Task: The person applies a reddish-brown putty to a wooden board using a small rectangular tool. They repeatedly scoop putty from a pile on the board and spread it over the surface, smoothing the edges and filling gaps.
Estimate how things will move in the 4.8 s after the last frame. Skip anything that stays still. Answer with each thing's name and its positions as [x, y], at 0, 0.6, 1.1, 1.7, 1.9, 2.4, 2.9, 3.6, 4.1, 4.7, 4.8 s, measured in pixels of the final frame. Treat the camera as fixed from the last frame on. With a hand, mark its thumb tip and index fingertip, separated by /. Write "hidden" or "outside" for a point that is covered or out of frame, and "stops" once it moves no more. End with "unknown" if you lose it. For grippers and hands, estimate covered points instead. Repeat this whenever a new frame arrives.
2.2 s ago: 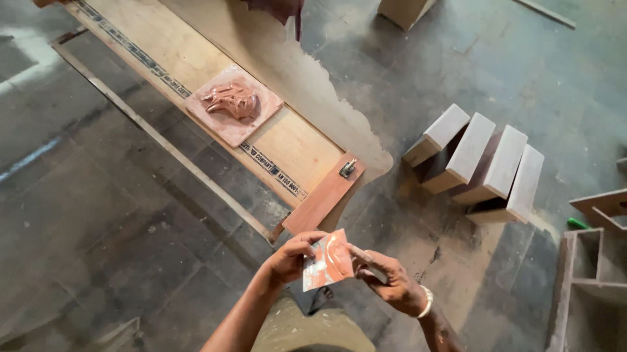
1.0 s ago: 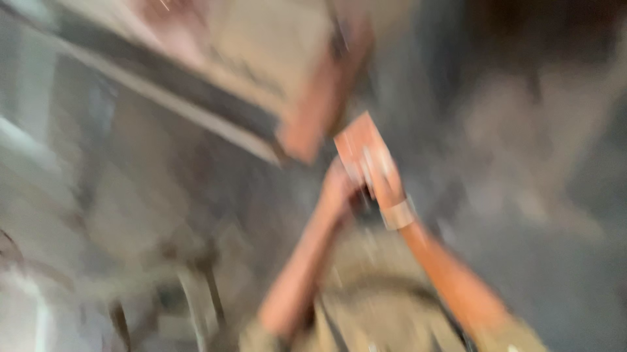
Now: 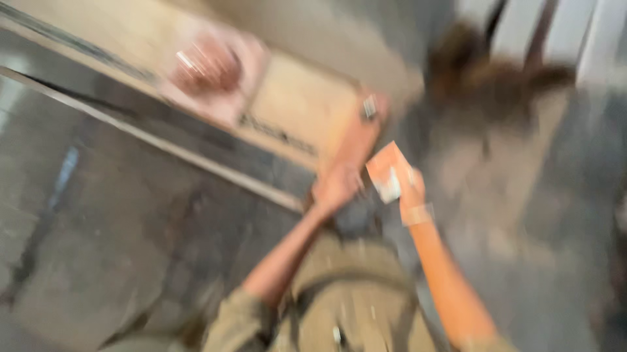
small rectangular putty scraper: [390, 172] [371, 157] [378, 173] [405, 167] [406, 178] [411, 175] [406, 167] [385, 163] [392, 161] [385, 178] [390, 163]
left hand: [357, 171]/[358, 170] [341, 168]/[331, 150] [342, 172]/[334, 153] [298, 146]/[317, 139] [297, 148]/[323, 141] [285, 139]/[321, 128] [280, 141]/[317, 132] [343, 161]/[331, 149] [338, 165]/[329, 155] stops
right hand: [400, 166]/[395, 169] [364, 157]/[368, 156] [378, 162]/[375, 176] [399, 161]/[398, 161] [405, 166]/[399, 172] [409, 159]/[409, 162] [409, 163]/[410, 163] [383, 156]/[380, 164] [395, 159]/[395, 165] [386, 182]/[379, 182] [390, 164]/[387, 169]

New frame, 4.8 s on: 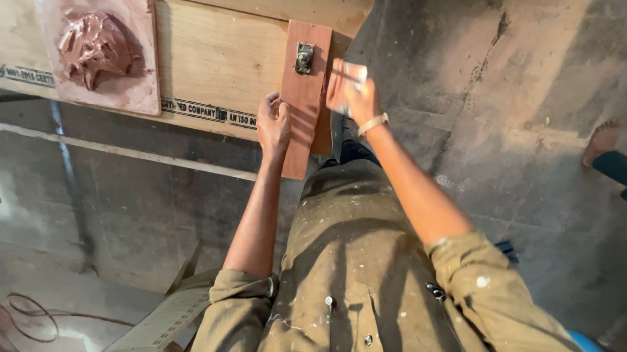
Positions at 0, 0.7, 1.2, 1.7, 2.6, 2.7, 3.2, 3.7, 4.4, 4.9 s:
small rectangular putty scraper: [346, 86] [341, 73] [347, 45] [355, 73] [288, 153] [284, 153] [277, 155] [279, 156] [309, 170] [307, 166]
left hand: [282, 106]/[275, 95] [280, 99]/[273, 91] [285, 102]/[275, 90] [341, 111]/[352, 110] [274, 161]/[279, 139] [270, 160]/[276, 138] [264, 160]/[273, 141] [265, 161]/[275, 142] [294, 163]/[311, 147] [293, 157]/[311, 142]
right hand: [346, 87]/[345, 93] [335, 71]/[340, 83] [344, 39]/[354, 51] [364, 86]/[365, 80] [333, 110]/[322, 80] [332, 119]/[321, 89] [327, 144]/[311, 114] [313, 144]/[317, 103] [339, 160]/[319, 128] [365, 176]/[342, 157]

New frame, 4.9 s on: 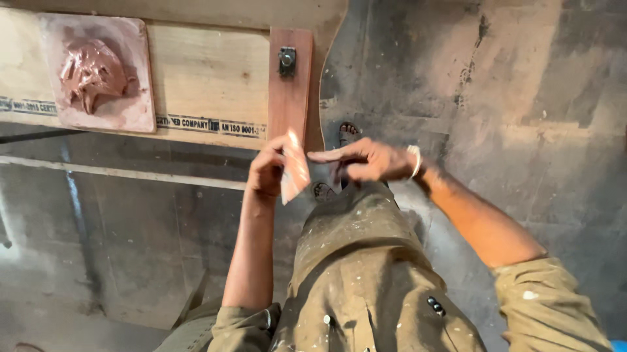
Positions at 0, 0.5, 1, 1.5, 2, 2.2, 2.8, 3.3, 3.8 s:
small rectangular putty scraper: [294, 168] [280, 166] [271, 185] [281, 185] [284, 200] [277, 198] [310, 168] [360, 25] [354, 29]
left hand: [279, 160]/[297, 145] [264, 163]/[280, 141] [256, 181]/[272, 165] [266, 180]/[284, 163] [271, 195]/[284, 176] [264, 193]/[278, 178] [299, 165]/[318, 143] [366, 93]/[365, 80] [344, 106]/[348, 98]
right hand: [348, 172]/[323, 154] [301, 88]/[323, 58] [308, 173]/[301, 141] [330, 97]/[318, 60] [315, 83]/[313, 50] [313, 135]/[309, 108] [354, 179]/[323, 155] [379, 38]/[367, 24] [366, 41]/[342, 27]

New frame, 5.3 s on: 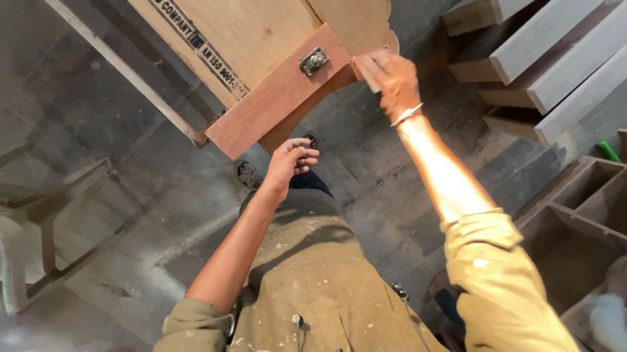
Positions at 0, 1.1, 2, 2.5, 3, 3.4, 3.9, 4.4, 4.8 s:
small rectangular putty scraper: [371, 68] [308, 129] [252, 173] outside outside outside outside outside outside
left hand: [302, 148]/[309, 143] [267, 166]/[273, 159] [235, 180]/[241, 172] [190, 110]/[192, 98] [158, 18]/[117, 1] [153, 12]/outside [151, 10]/outside [147, 11]/outside [163, 38]/[138, 29]
right hand: [365, 73]/[358, 60] [315, 140]/[296, 128] [257, 172]/[246, 163] [204, 4]/outside outside outside outside outside outside

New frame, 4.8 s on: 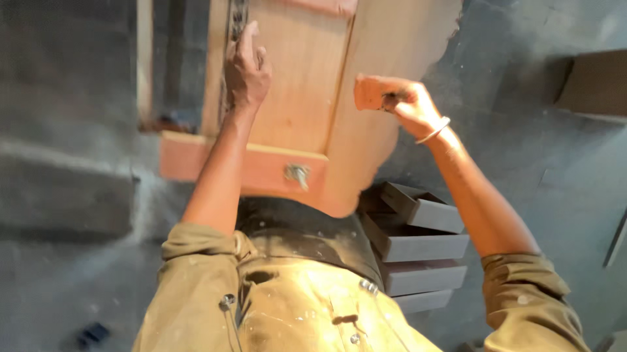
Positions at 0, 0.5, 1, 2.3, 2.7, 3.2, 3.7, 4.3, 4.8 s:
small rectangular putty scraper: [376, 94] [371, 137] [374, 153] [374, 205] [384, 180] [381, 177] [368, 177] [390, 202] [387, 211]
left hand: [265, 53]/[256, 27] [329, 158]/[329, 146] [335, 165]/[331, 155] [317, 157]/[314, 150] [318, 158]/[315, 151] [315, 155]/[315, 150] [313, 156]/[310, 149] [382, 226]/[386, 217] [369, 220]/[373, 211]
right hand: [388, 105]/[369, 88] [389, 155]/[367, 151] [384, 147]/[377, 143] [390, 202]/[378, 200] [398, 199]/[382, 195] [403, 188]/[392, 182] [372, 173]/[373, 165] [409, 196]/[403, 197] [437, 213]/[419, 211]

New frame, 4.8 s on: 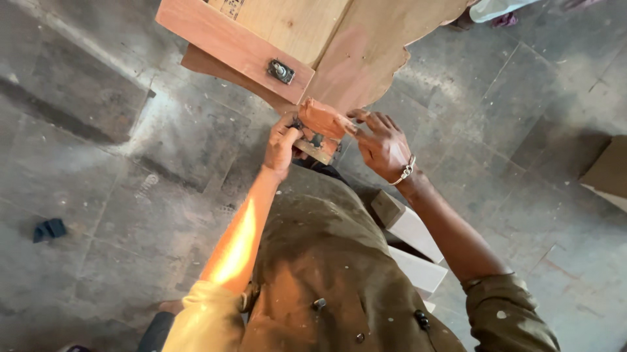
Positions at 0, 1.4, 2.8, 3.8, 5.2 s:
small rectangular putty scraper: [319, 131] [302, 130] [310, 150] [325, 179] [467, 83]
left hand: [298, 131]/[306, 123] [282, 128]/[293, 116] [292, 140]/[308, 129] [307, 168]/[317, 154] [424, 124]/[427, 121]
right hand: [364, 141]/[343, 122] [343, 96]/[345, 65] [347, 149]/[325, 118] [373, 108]/[350, 97] [477, 103]/[458, 93]

